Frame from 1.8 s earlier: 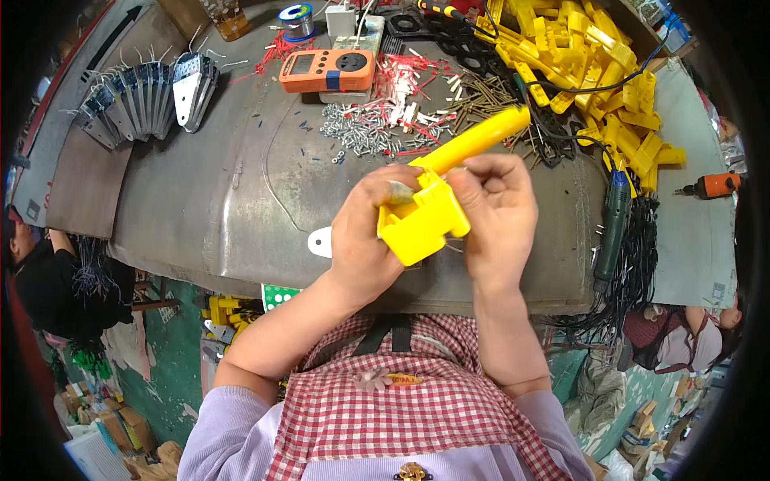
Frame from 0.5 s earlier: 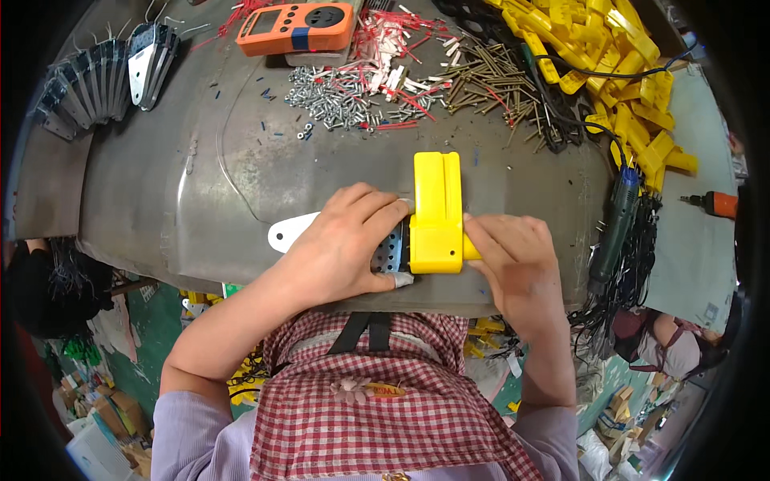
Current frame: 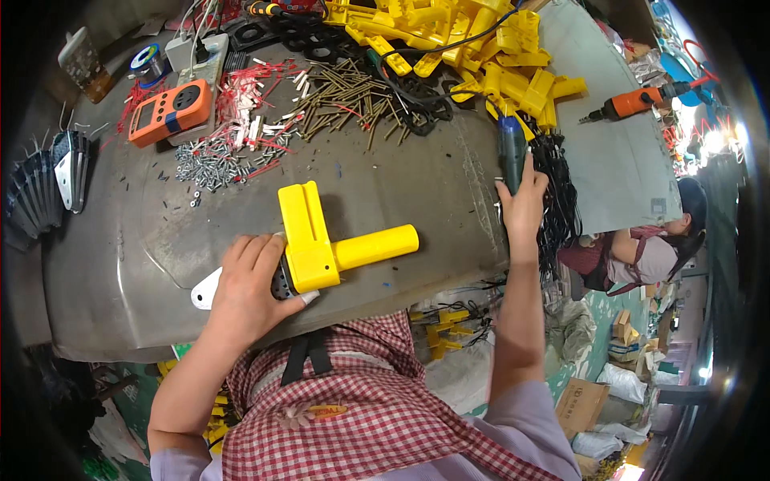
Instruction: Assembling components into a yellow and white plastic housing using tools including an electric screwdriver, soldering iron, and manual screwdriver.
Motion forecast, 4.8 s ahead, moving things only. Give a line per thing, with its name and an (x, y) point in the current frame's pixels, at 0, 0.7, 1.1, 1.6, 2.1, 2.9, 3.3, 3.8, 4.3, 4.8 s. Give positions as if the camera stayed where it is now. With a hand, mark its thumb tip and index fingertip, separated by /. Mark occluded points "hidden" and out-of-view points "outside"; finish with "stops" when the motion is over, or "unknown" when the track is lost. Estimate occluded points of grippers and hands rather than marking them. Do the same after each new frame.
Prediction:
yellow plastic handle housing: (315, 254) (314, 272) (311, 273) (311, 273) (310, 273) (309, 272) (309, 272) (309, 272) (312, 270) (304, 263)
metal heating plate with perforated guard: (238, 286) (242, 301) (240, 302) (241, 301) (240, 301) (243, 299) (243, 299) (243, 299) (234, 302) (229, 286)
dark green electric screwdriver: (513, 156) (452, 212) (448, 216) (451, 219) (455, 223) (438, 216) (432, 222) (438, 225) (441, 217) (444, 236)
left hand: (297, 295)/(279, 239) (299, 311)/(282, 256) (297, 309)/(279, 255) (296, 310)/(278, 256) (296, 309)/(277, 256) (199, 222)/(197, 211) (262, 278)/(250, 274) (259, 277)/(252, 267) (265, 286)/(269, 267) (276, 282)/(258, 236)
right hand: (503, 184)/(529, 159) (492, 187)/(474, 168) (481, 191)/(465, 172) unknown

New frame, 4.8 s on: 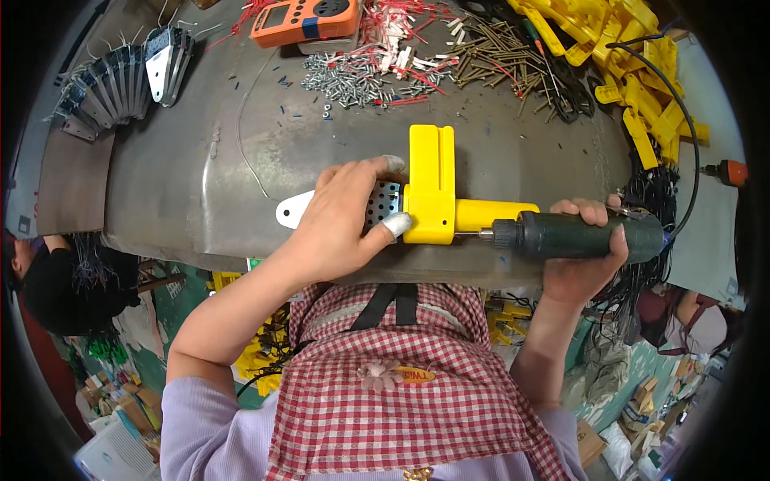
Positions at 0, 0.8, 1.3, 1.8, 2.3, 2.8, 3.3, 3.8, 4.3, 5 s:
yellow plastic handle housing: (433, 210) (435, 207) (435, 207) (431, 203) (436, 206) (436, 209) (436, 208) (408, 200) (389, 202) (424, 208)
metal heating plate with perforated guard: (349, 209) (352, 208) (352, 208) (349, 203) (343, 206) (343, 205) (344, 203) (348, 193) (334, 196) (304, 202)
dark green electric screwdriver: (573, 236) (571, 243) (567, 244) (569, 242) (570, 242) (575, 239) (573, 241) (601, 199) (611, 170) (611, 170)
black power cord: hidden hidden hidden hidden hidden hidden hidden hidden (660, 245) (589, 155)
left hand: (398, 220)/(393, 167) (322, 124)/(333, 109) (373, 237)/(370, 230) (377, 239)/(374, 227) (376, 242)/(383, 226) (378, 240)/(376, 228) (381, 247)/(387, 229) (361, 230)/(361, 198) (323, 174)/(326, 157) (495, 147)/(508, 130)
right hand: (622, 235)/(616, 196) (613, 244)/(607, 208) (612, 243)/(606, 211) (611, 243)/(607, 214) (613, 239)/(606, 208) (618, 234)/(612, 204) (619, 235)/(613, 205) (626, 167)/(615, 162) (668, 257)/(668, 262) (522, 149)/(525, 123)

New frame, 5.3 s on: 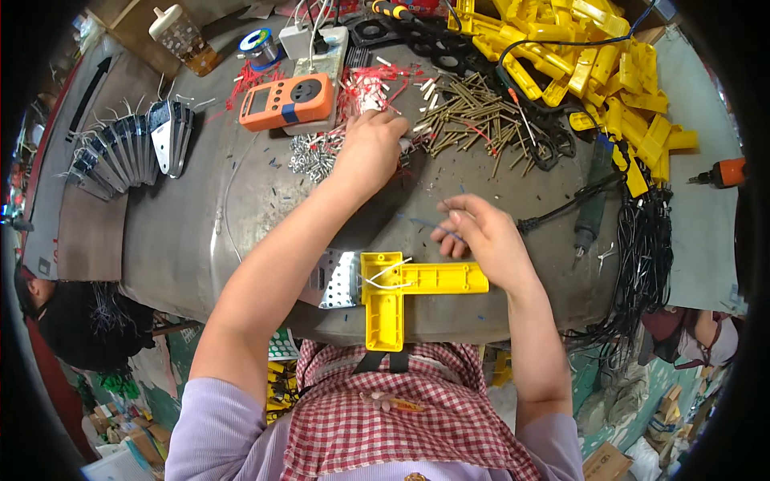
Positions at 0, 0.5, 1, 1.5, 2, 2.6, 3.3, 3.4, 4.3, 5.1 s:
black power cord: (541, 219) (510, 224) (511, 223) (516, 227) (519, 218) (483, 241) (531, 235) (529, 223) (526, 214) (526, 214)
white insulating sleeve: hidden (368, 240) (371, 238) hidden hidden (365, 278) (433, 245) (436, 259) (440, 276) hidden
white insulating sleeve: hidden hidden hidden hidden hidden hidden hidden (404, 202) (402, 229) (429, 232)
left hand: (397, 140)/(399, 125) (372, 250)/(372, 229) (385, 253)/(382, 235) (394, 258)/(408, 247) (415, 255)/(425, 247) (364, 144)/(366, 132) (397, 211)/(404, 196) (392, 217)/(403, 203) (412, 243)/(410, 227) (407, 240)/(407, 222)
right hand: (454, 215)/(441, 213) (404, 254)/(405, 241) (410, 253)/(410, 238) (438, 265)/(434, 212) (443, 265)/(434, 197) (381, 271)/(376, 263) (434, 210)/(439, 209) (435, 220)/(439, 217) (436, 240)/(439, 232) (437, 245)/(433, 230)

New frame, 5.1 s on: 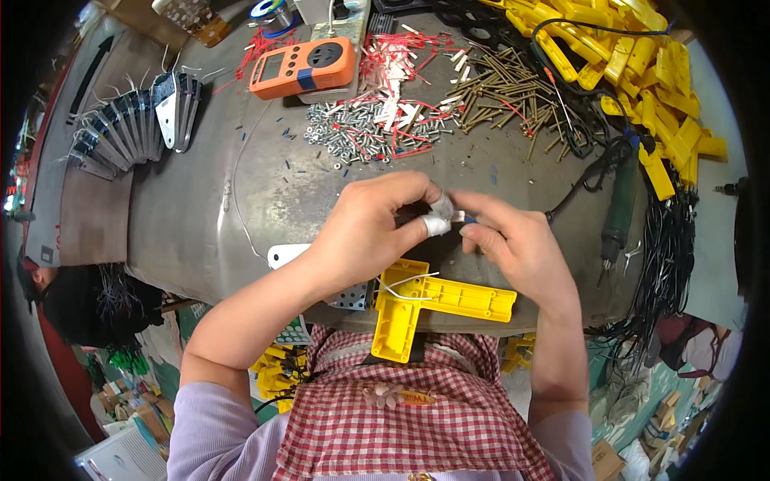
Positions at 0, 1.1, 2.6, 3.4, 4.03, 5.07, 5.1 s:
black power cord: (563, 204) (564, 231) (551, 234) (545, 214) (547, 227) (540, 213) (541, 214)
white insulating sleeve: hidden hidden (491, 259) (481, 272) hidden hidden hidden
short red wire: hidden hidden (385, 269) (390, 288) (416, 220) (367, 209) (366, 207)
left hand: (433, 224)/(434, 204) (364, 152)/(361, 143) (396, 264)/(396, 249) (411, 263)/(409, 247) (407, 229)/(407, 210) (405, 243)/(413, 174) (406, 243)/(413, 173)
right hand: (465, 231)/(461, 213) (455, 197)/(452, 184) (442, 258)/(448, 251) (439, 256)/(437, 245) (434, 232)/(431, 216) (446, 228)/(440, 218) (446, 225)/(437, 217)

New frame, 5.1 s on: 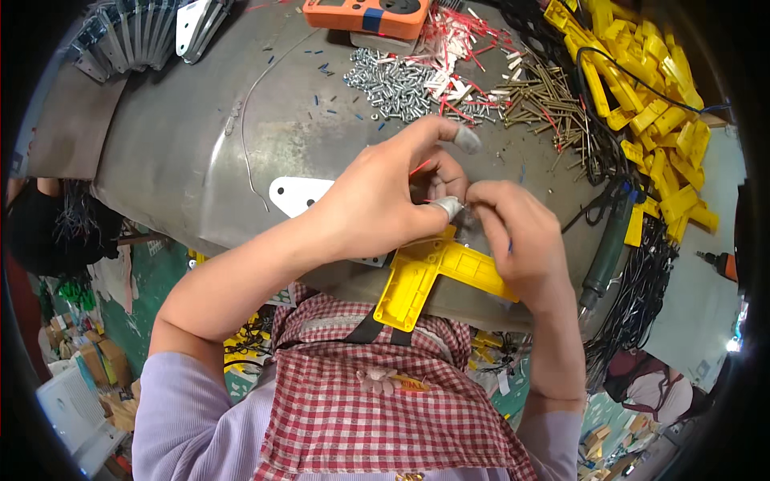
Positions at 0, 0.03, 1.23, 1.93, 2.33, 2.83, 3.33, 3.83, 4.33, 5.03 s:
short red wire: (420, 168) (420, 166) hidden (449, 175) stops
left hand: (437, 215)/(465, 149) (438, 215)/(464, 147) (399, 208)/(431, 160) (427, 221)/(440, 208) (431, 235)/(437, 219) (431, 224)/(436, 205) (432, 225)/(452, 190) (438, 226)/(471, 192) (446, 211)/(466, 148) (440, 210)/(463, 155)
right hand: (481, 210)/(477, 199) (481, 208)/(476, 197) (467, 174)/(468, 160) (466, 238)/(475, 232) (465, 236)/(474, 223) (473, 213)/(474, 202) (464, 223)/(468, 216) (461, 220)/(459, 210) (474, 218)/(472, 205) (470, 218)/(475, 205)

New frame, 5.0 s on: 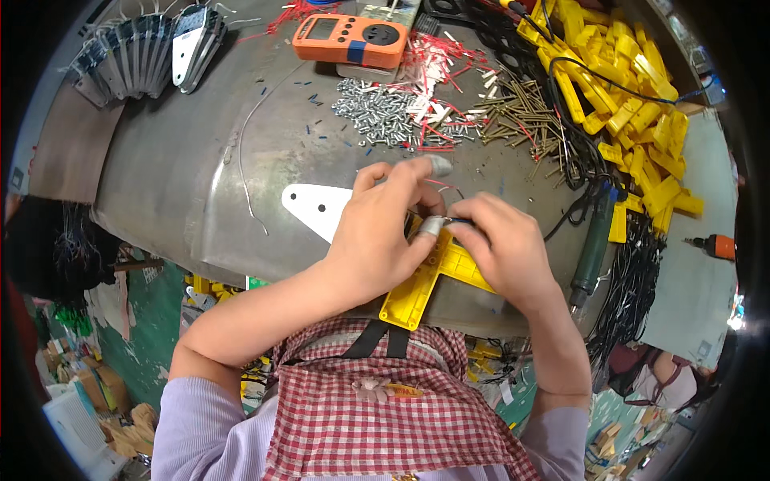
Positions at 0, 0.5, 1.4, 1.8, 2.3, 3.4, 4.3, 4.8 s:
black power cord: (556, 231) (561, 224) hidden hidden (526, 250) stops
thin silver solder wire: (241, 172) (241, 168) (110, 128) outside (315, 147) (452, 197) (454, 196) (445, 221)
yellow and black soldering iron: (520, 12) (520, 12) (520, 12) (520, 12) (520, 12) (532, 122) (533, 121) (525, 129)
left hand: (426, 225)/(443, 173) (239, 202)/(262, 174) (82, 179)/(79, 174) unknown
right hand: (454, 230)/(459, 218) (469, 219)/(469, 212) outside outside (429, 39)/(417, 28) (555, 86)/(542, 101) (553, 91)/(539, 99) (540, 92)/(526, 102)

